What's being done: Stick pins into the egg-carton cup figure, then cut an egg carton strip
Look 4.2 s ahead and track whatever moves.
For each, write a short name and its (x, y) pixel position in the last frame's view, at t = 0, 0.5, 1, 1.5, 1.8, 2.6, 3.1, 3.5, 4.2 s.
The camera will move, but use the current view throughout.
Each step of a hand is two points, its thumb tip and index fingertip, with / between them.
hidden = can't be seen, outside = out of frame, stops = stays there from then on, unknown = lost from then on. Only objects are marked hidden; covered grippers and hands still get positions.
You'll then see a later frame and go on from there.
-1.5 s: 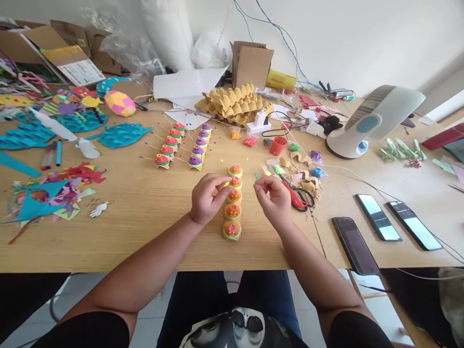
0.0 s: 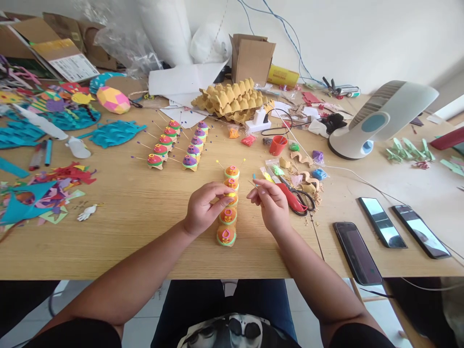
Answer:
thin wooden toothpick pin: (255, 187) (249, 192) (242, 198) (246, 189) (244, 194) (240, 197) (243, 199) (241, 196) (240, 196)
left hand: (232, 197)/(232, 193) (237, 206)/(242, 201) (235, 206)/(238, 203) (229, 194)/(232, 188) (229, 195)/(233, 195) (236, 202)/(241, 196) (230, 188)/(226, 187) (227, 186)/(227, 192) (233, 193)/(233, 193)
right hand: (259, 189)/(251, 183) (239, 205)/(238, 208) (243, 201)/(243, 207) (250, 193)/(249, 197) (250, 194)/(249, 203) (241, 200)/(236, 204) (250, 190)/(248, 189) (242, 197)/(240, 199) (242, 197)/(240, 200)

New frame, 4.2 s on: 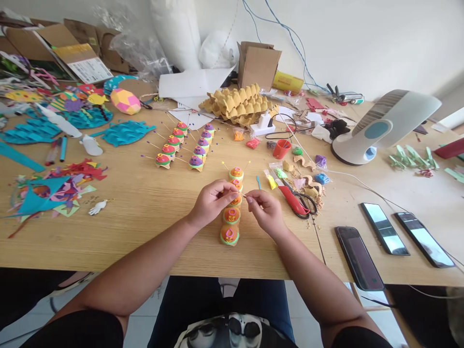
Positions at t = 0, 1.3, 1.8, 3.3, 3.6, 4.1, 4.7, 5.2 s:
left hand: (238, 193)/(237, 193) (237, 194)/(240, 191) (231, 185)/(231, 188) (239, 198)/(238, 202) (238, 194)/(240, 193) (237, 191)/(236, 194) (239, 196)/(236, 202) (243, 204)/(245, 200)
right hand: (247, 198)/(244, 201) (245, 199)/(241, 199) (244, 199)/(242, 201) (248, 201)/(248, 203) (253, 194)/(251, 205) (249, 197)/(249, 198) (255, 192)/(249, 204) (246, 198)/(245, 208)

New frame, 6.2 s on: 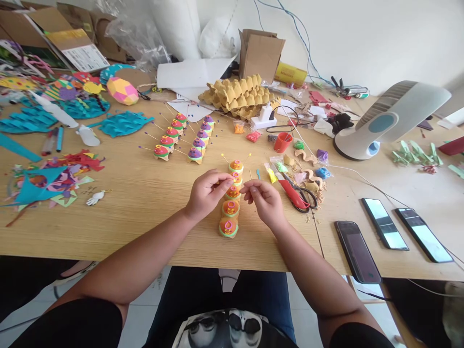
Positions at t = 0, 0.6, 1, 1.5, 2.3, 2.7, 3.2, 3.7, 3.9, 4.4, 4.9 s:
small piece of yellow clay: (235, 175) (225, 177) (231, 177) (234, 176) hidden hidden hidden hidden hidden hidden hidden
left hand: (232, 181)/(234, 181) (225, 170)/(224, 173) (231, 174)/(231, 180) (234, 177)/(232, 180) (232, 175)/(231, 179) (231, 174)/(231, 183) (234, 177)/(236, 181) (236, 183)/(236, 183) stops
right hand: (251, 186)/(245, 185) (251, 186)/(252, 179) (246, 191)/(241, 185) (246, 190)/(241, 188) (246, 189)/(241, 188) (245, 189)/(240, 189) (245, 190)/(240, 189) (243, 191)/(238, 190) stops

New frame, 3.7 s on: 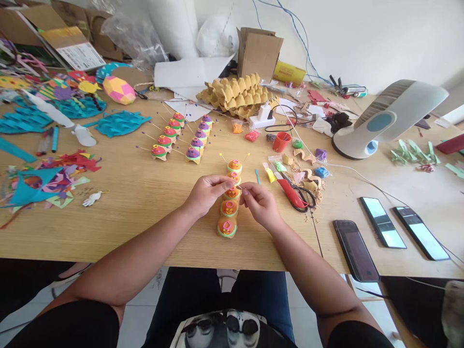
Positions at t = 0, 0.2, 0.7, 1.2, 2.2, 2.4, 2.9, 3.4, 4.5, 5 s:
thin wooden toothpick pin: (239, 189) (238, 189) (239, 189) (238, 188) (239, 189) (238, 189) (238, 191) (221, 172) stops
left hand: (234, 183)/(235, 183) (235, 183)/(235, 184) (234, 182)/(236, 182) (234, 185)/(236, 182) (227, 174)/(234, 180) (233, 181)/(234, 183) (239, 190)/(238, 191) (218, 167)/(215, 168) (221, 168)/(219, 171) (222, 170)/(220, 171)
right hand: (241, 190)/(236, 190) (240, 191)/(235, 191) (242, 188)/(237, 190) (239, 190)/(235, 192) (241, 189)/(236, 190) (240, 190)/(235, 192) (239, 192)/(240, 196) (247, 185)/(244, 178) (242, 186)/(238, 172) (239, 186)/(235, 174)

